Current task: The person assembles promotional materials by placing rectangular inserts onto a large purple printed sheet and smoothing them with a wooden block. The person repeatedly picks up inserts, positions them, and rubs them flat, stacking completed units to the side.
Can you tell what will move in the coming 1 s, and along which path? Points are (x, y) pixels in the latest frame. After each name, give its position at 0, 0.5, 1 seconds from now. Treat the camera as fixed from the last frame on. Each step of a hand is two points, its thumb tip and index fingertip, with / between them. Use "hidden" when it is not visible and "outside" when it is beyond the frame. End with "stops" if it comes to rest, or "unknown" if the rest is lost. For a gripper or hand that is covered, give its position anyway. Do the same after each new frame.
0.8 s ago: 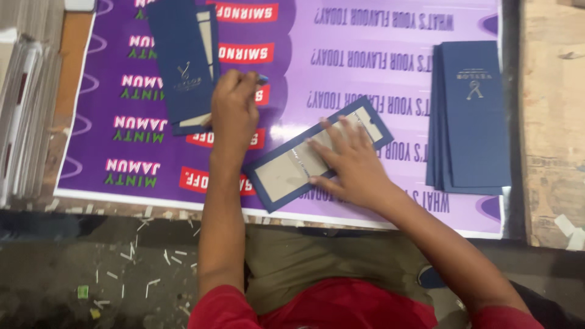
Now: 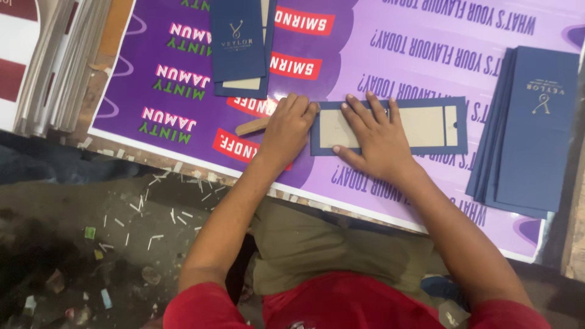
wooden smoothing block: (276, 120) (277, 160) (276, 91)
left hand: (307, 121)/(315, 108) (307, 159)/(316, 152) (311, 88)/(314, 81)

